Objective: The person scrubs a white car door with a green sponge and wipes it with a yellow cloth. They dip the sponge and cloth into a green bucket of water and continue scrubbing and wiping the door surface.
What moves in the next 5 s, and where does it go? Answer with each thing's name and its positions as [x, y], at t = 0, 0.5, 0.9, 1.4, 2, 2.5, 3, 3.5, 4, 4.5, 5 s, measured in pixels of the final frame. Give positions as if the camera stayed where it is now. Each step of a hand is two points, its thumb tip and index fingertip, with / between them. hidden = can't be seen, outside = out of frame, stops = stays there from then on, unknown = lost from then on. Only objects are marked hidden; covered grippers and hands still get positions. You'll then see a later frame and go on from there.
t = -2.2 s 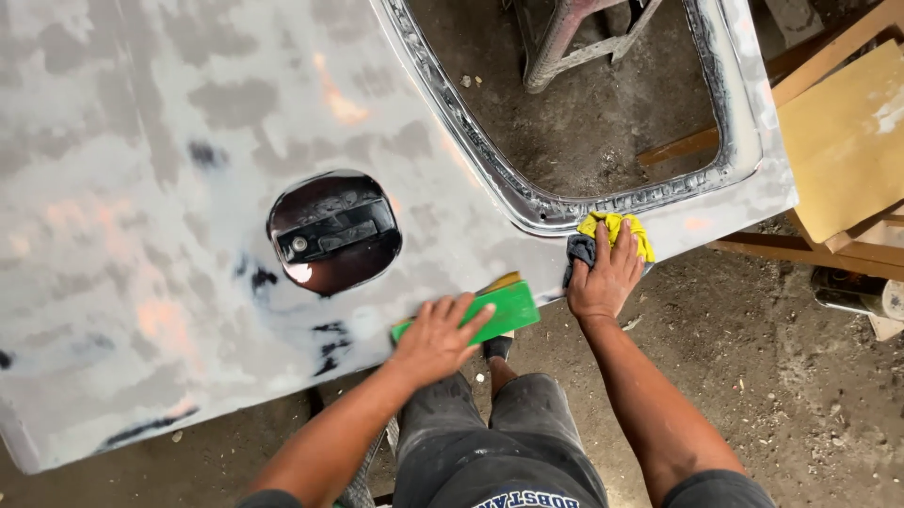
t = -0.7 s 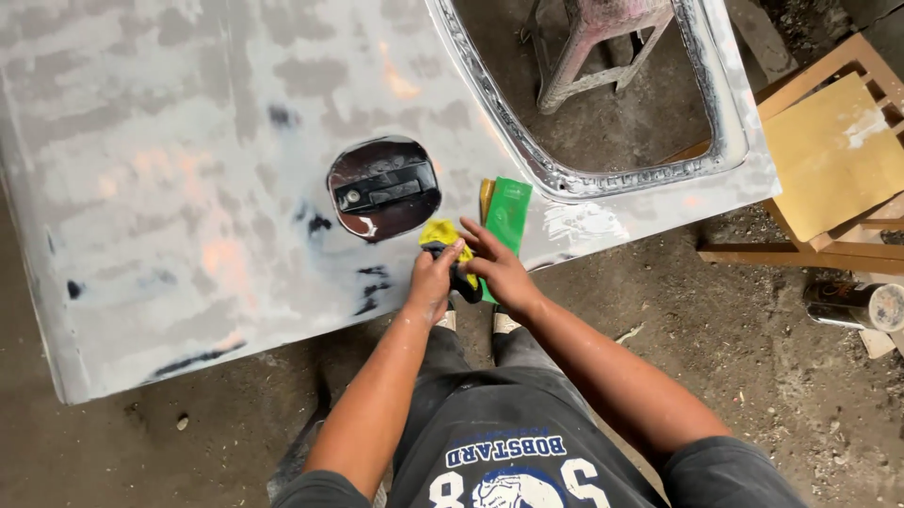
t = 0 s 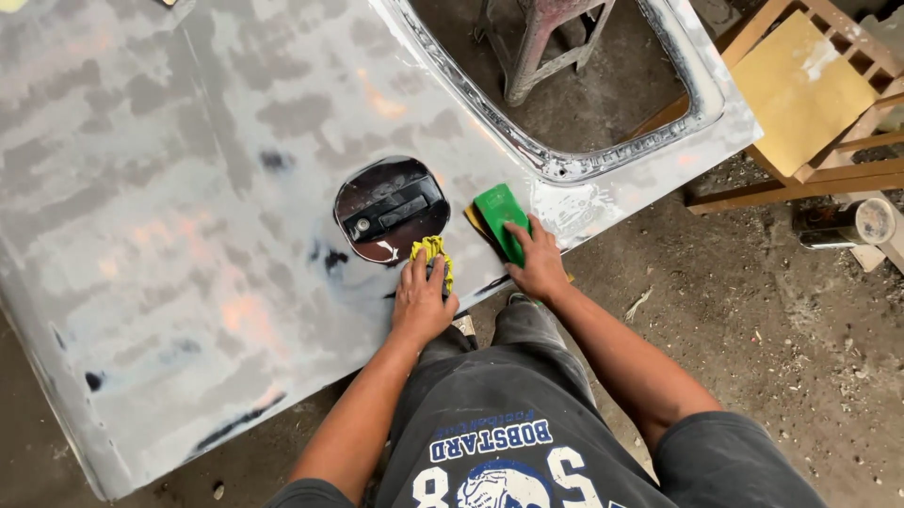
green sanding sponge block: [513, 237] [525, 240] [525, 238] [528, 241] [500, 241] [562, 194] [595, 181] [608, 167] [649, 150] [681, 130] [669, 143]
yellow and gray cloth: [431, 262] [438, 265] [436, 267] [435, 270] [430, 259] [438, 234] [505, 157] [487, 141] [485, 146] [500, 140] [547, 178]
left hand: [449, 294]/[440, 255] [451, 301]/[454, 265] [449, 302]/[452, 264] [448, 305]/[451, 267] [449, 294]/[443, 258] [459, 259]/[448, 232] [518, 180]/[508, 151] [504, 168]/[488, 137] [505, 170]/[488, 140] [515, 168]/[500, 136] [555, 205]/[549, 175]
right hand: [507, 270]/[510, 223] [512, 262]/[519, 228] [515, 258]/[515, 228] [522, 263]/[518, 230] [484, 264]/[487, 222] [545, 214]/[550, 175] [580, 203]/[589, 162] [586, 190]/[601, 151] [627, 157]/[651, 133] [659, 137]/[690, 113] [646, 149]/[676, 122]

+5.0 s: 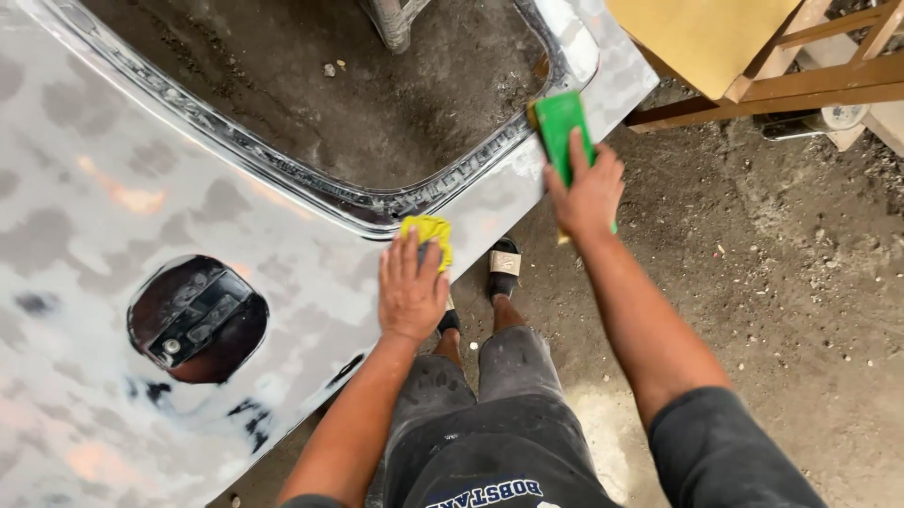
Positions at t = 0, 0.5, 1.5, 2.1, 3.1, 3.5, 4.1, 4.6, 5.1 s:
green sanding sponge block: [572, 162] [568, 180] [540, 216] [547, 200] [618, 110] [660, 96] [640, 92] [597, 141] [559, 167]
yellow and gray cloth: [425, 243] [458, 201] [461, 191] [464, 188] [461, 192] [462, 189] [461, 190] [461, 195] [456, 201]
left hand: [441, 273]/[427, 238] [470, 231]/[461, 191] [473, 222]/[463, 184] [472, 221]/[462, 182] [469, 222]/[460, 182] [470, 224]/[461, 184] [467, 226]/[458, 186] [467, 228]/[458, 189] [462, 232]/[451, 194]
right hand: [546, 172]/[579, 130] [542, 192]/[568, 148] [523, 233]/[542, 184] [525, 220]/[545, 169] [598, 111]/[644, 97] [628, 103]/[667, 63] [612, 100]/[651, 64] [577, 159]/[593, 113] [538, 192]/[549, 145]

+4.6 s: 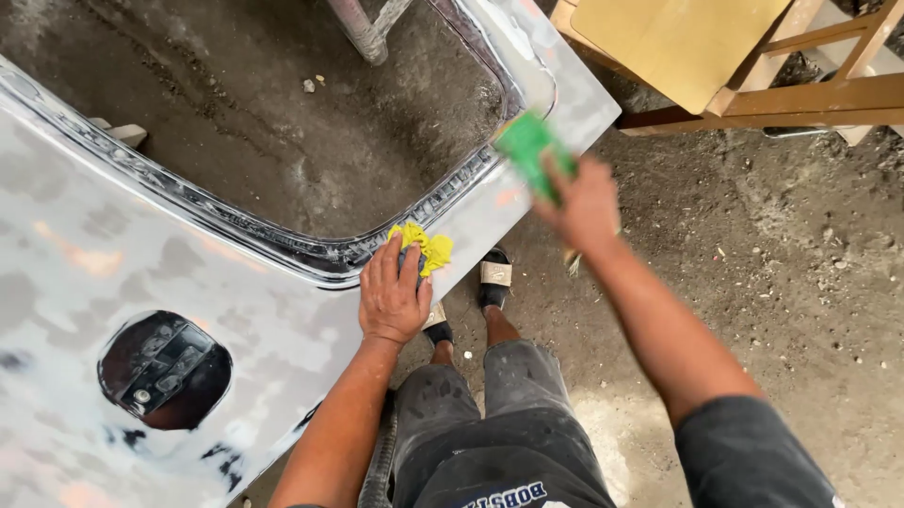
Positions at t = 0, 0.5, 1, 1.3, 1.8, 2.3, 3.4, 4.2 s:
green sanding sponge block: [554, 182] [515, 213] [427, 312] [496, 233] [393, 332] [391, 371] [610, 159] [491, 267]
yellow and gray cloth: [418, 248] [413, 255] [332, 314] [286, 352] [282, 352] [287, 351] [407, 288] [361, 325]
left hand: [427, 280]/[414, 243] [422, 284]/[407, 249] [341, 340]/[323, 314] [304, 375]/[277, 353] [307, 370]/[276, 351] [310, 368]/[280, 349] [433, 307]/[412, 283] [380, 346]/[356, 323]
right hand: [536, 200]/[547, 155] [497, 237]/[503, 192] [410, 336]/[410, 291] [474, 242]/[513, 206] [384, 355]/[375, 317] [391, 399]/[369, 360] [584, 169]/[618, 118] [482, 293]/[486, 240]

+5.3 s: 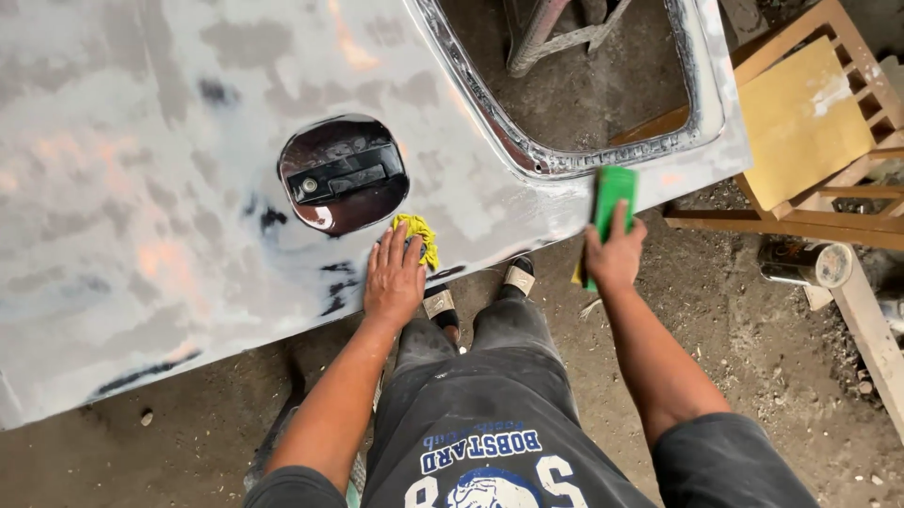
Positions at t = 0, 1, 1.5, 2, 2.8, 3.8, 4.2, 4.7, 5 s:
green sanding sponge block: [609, 226] [600, 238] [592, 227] [642, 205] [656, 185] [544, 217] [485, 235] [396, 271] [496, 205]
yellow and gray cloth: [414, 240] [422, 237] [511, 208] [591, 186] [474, 212] [304, 289] [308, 292] stops
left hand: [423, 269]/[417, 236] [428, 266]/[425, 233] [534, 241]/[521, 202] [590, 212]/[593, 186] [490, 233]/[471, 207] [326, 303]/[298, 283] [328, 309]/[302, 286] stops
right hand: [577, 233]/[610, 200] [585, 266]/[600, 214] [586, 263]/[592, 215] [631, 241]/[647, 195] [657, 220]/[654, 180] [518, 247]/[557, 201] [485, 266]/[479, 224] [404, 289]/[395, 250] [489, 237]/[495, 194]

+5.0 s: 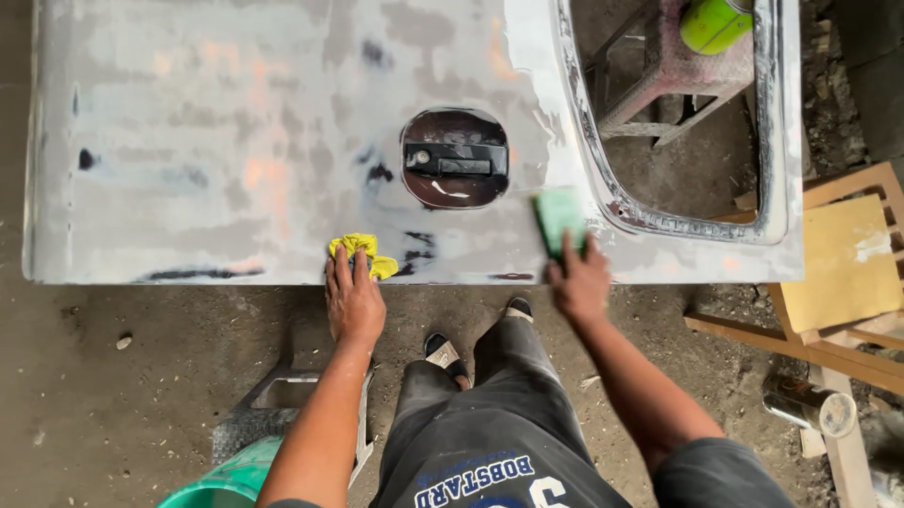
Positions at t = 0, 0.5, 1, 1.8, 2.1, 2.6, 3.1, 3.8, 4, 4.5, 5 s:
green sanding sponge block: [565, 238] [467, 265] [457, 259] [364, 124] [363, 271] [331, 159] [322, 111] [349, 107] [301, 266] [309, 149] [408, 248]
yellow and gray cloth: [362, 257] [363, 259] [348, 266] [245, 232] [248, 224] [252, 225] [234, 221] [206, 221] [206, 220] [205, 227] [272, 265]
left hand: [374, 278]/[359, 250] [375, 279]/[361, 251] [367, 282]/[348, 257] [257, 253]/[245, 222] [258, 250]/[248, 216] [260, 250]/[252, 217] [246, 246]/[231, 213] [225, 242]/[204, 211] [224, 242]/[203, 210] [224, 250]/[205, 218] [295, 285]/[275, 260]
right hand: [548, 264]/[568, 228] [475, 296]/[453, 261] [469, 289]/[445, 251] [353, 160]/[356, 113] [378, 292]/[353, 254] [351, 189]/[318, 149] [324, 149]/[306, 105] [352, 144]/[341, 96] [331, 278]/[281, 253] [339, 178]/[301, 145] [434, 280]/[395, 248]

